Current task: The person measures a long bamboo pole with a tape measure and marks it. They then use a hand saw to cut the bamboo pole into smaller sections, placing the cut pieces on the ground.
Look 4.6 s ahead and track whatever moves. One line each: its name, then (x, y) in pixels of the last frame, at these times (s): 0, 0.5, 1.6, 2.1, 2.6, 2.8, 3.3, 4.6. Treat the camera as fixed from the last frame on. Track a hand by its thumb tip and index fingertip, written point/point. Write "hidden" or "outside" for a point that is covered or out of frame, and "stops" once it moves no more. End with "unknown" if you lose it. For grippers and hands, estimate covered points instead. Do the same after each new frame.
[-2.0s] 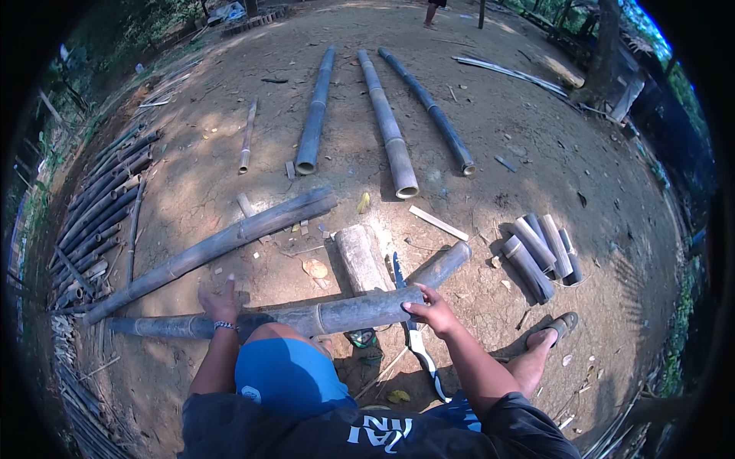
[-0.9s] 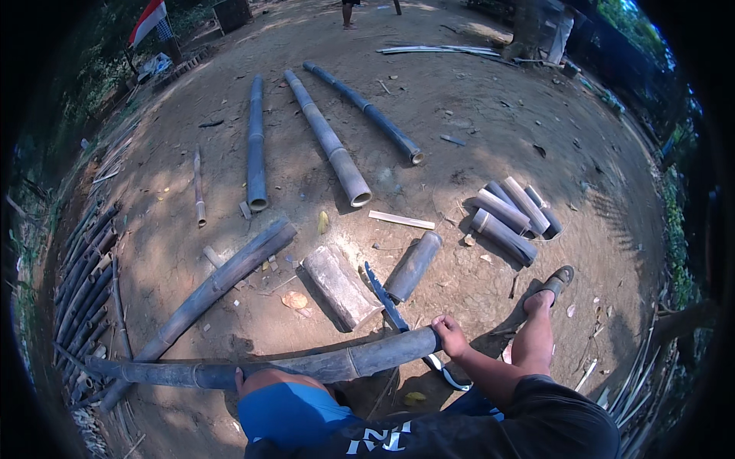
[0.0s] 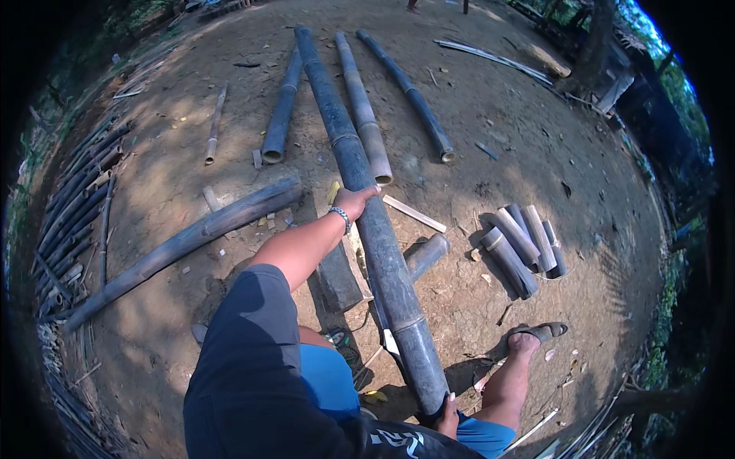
dark blue-grey bamboo pole: (357, 174) (415, 177) (388, 131) stops
long grey bamboo pole with splintered end: (184, 242) (184, 242) (184, 242) (184, 242) (184, 242) (184, 242) (203, 236) (253, 273)
left hand: (378, 189)/(365, 195) (381, 217)/(365, 197) (273, 330)/(265, 322) (268, 313)/(257, 304) (222, 242)/(210, 237) (225, 266)/(214, 265) (243, 287)/(238, 290) (228, 288)/(204, 266)
right hand: (450, 396)/(441, 396) (477, 336)/(467, 339) (404, 351)/(422, 335) (406, 374)/(422, 360) (404, 381)/(419, 369) (337, 308)/(345, 291) (303, 184)/(317, 187) (465, 200)/(469, 204)

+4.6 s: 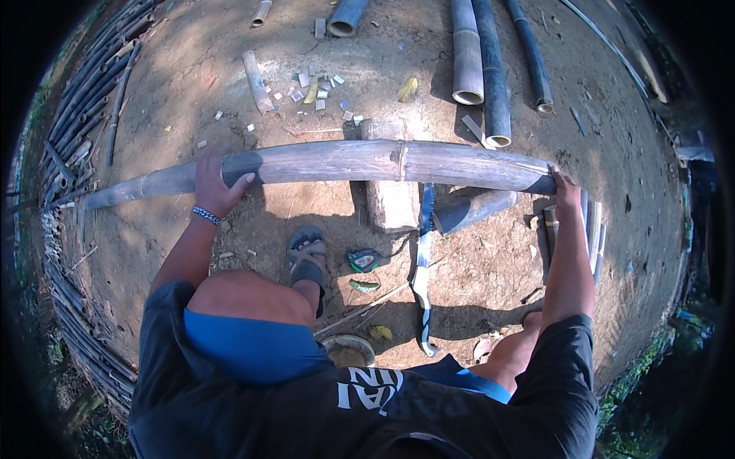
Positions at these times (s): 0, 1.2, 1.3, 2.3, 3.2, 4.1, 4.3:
long grey bamboo pole with splintered end: (287, 163) (296, 150) (292, 153) (230, 165) stops
green tape measure with yellow tape: (364, 259) (364, 259) (364, 259) (365, 267) (355, 233) (450, 274) (391, 225)
left hand: (250, 174)/(225, 143) (279, 176)/(267, 133) (283, 168)/(263, 129) (297, 235)/(294, 227) (202, 199)/(211, 197) (175, 207)/(177, 201) (176, 202)/(177, 197)
right hand: (554, 167)/(552, 171) (405, 298)/(421, 276) (375, 289)/(377, 259) (365, 287)/(363, 250) (360, 250)/(355, 222) (467, 276)/(463, 250) (397, 238)/(390, 210)

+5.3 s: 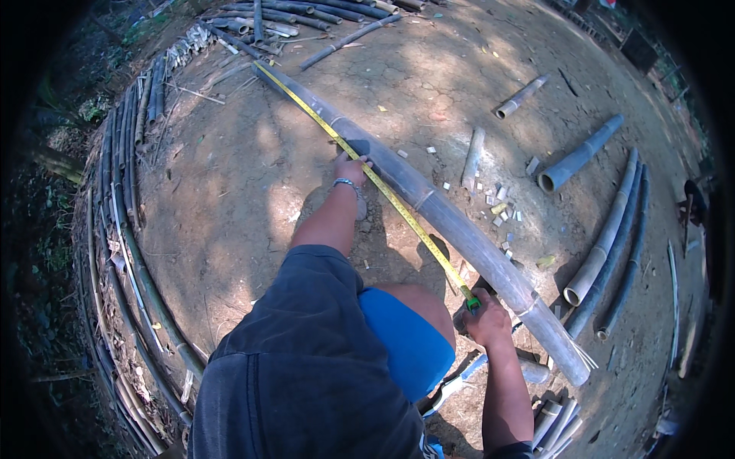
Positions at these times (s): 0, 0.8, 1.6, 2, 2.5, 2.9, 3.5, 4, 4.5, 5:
green tape measure with yellow tape: (472, 303) (475, 293) (489, 292) (568, 352) (575, 360) (578, 362) (572, 357) stops
left hand: (363, 157)/(361, 149) (365, 160)/(359, 147) (375, 167)/(375, 162) (436, 229)/(434, 223) (482, 268)/(487, 256) (531, 298)/(540, 286) (540, 316)/(539, 305) (540, 315)/(537, 304) (539, 314)/(535, 304) (530, 319)/(538, 302)
right hand: (466, 312)/(476, 294) (468, 301)/(478, 283) (488, 304)/(497, 276) (567, 364)/(573, 346) (578, 369)/(582, 353) stops

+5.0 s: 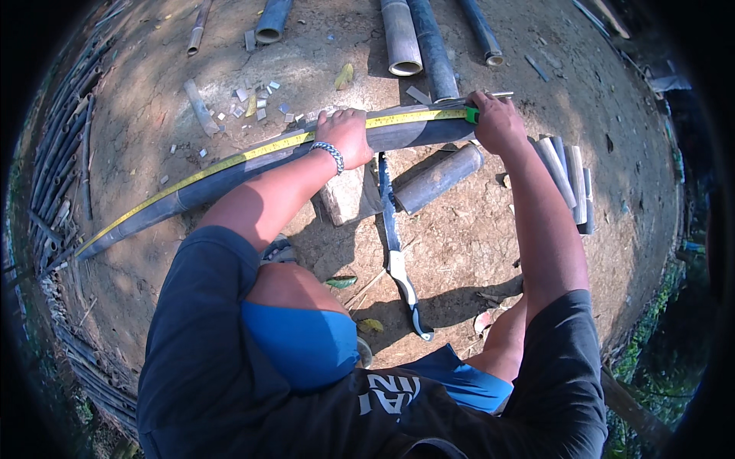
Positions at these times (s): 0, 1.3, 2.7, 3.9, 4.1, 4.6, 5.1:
hand saw with black and white handle: (396, 263) (396, 263) (396, 263) (400, 267) (402, 266) (447, 299) (455, 219)
green tape measure with yellow tape: (471, 115) (312, 249) (260, 250) hidden hidden hidden hidden
left hand: (372, 142)/(361, 119) (306, 273)/(315, 214) (256, 246)/(256, 235) (374, 127)/(356, 107) (374, 128)/(356, 107) (368, 127)/(352, 113) (372, 128)/(355, 116)
right hand: (486, 123)/(473, 103) (317, 267)/(322, 241) (387, 284)/(406, 264) (407, 301)/(418, 289) (411, 302)/(423, 290) (467, 339)/(477, 322) (446, 276)/(447, 262)

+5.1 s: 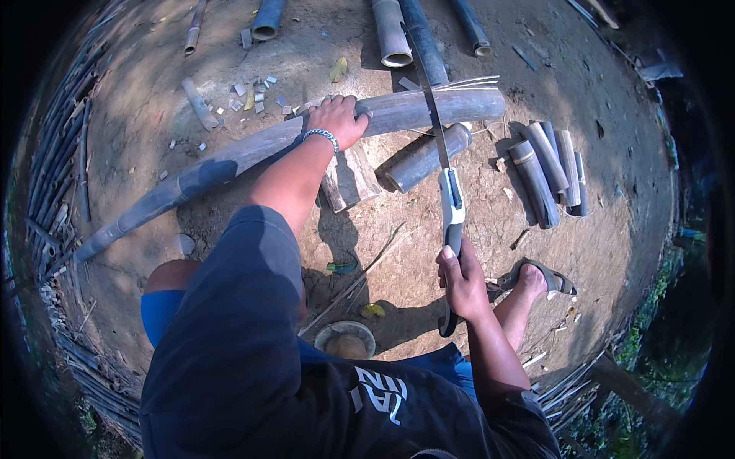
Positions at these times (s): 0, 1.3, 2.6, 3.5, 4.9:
hand saw with black and white handle: (451, 195) (398, 203) (389, 169) (384, 170) (393, 210)
left hand: (369, 116)/(352, 105) (365, 118)/(350, 109) (366, 123)/(351, 116) (352, 118)/(343, 107) (352, 117)/(341, 105)
right hand: (446, 252)/(446, 240) (402, 243)/(409, 227) (396, 218)/(403, 206) (382, 215)/(391, 209) (389, 242)/(397, 233)

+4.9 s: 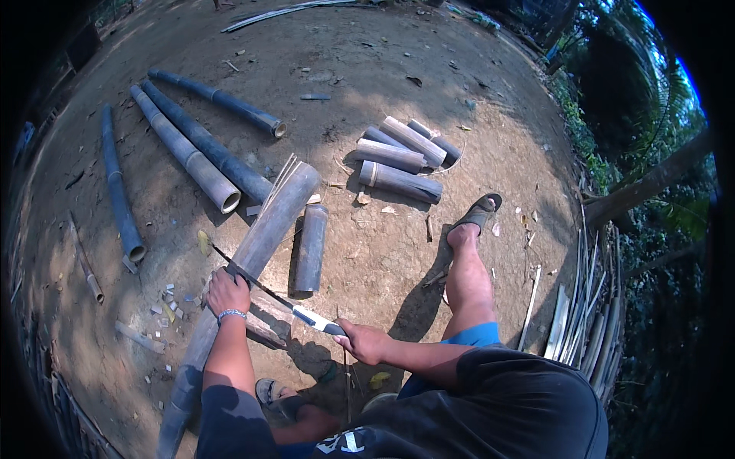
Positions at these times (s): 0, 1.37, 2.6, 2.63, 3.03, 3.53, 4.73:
long grey bamboo pole with splintered end: (202, 342) (201, 349) (201, 352) stops
hand saw with black and white handle: (310, 318) (298, 293) (283, 271) (288, 276) (295, 284) (335, 311) (319, 296)
left hand: (238, 276)/(225, 273) (259, 286)/(231, 270) stops
right hand: (332, 336)/(335, 323) (329, 320)/(329, 309) (313, 302)/(325, 294) (313, 302)/(325, 294) (318, 310)/(332, 302) (357, 338)/(363, 325) (342, 325)/(358, 318)

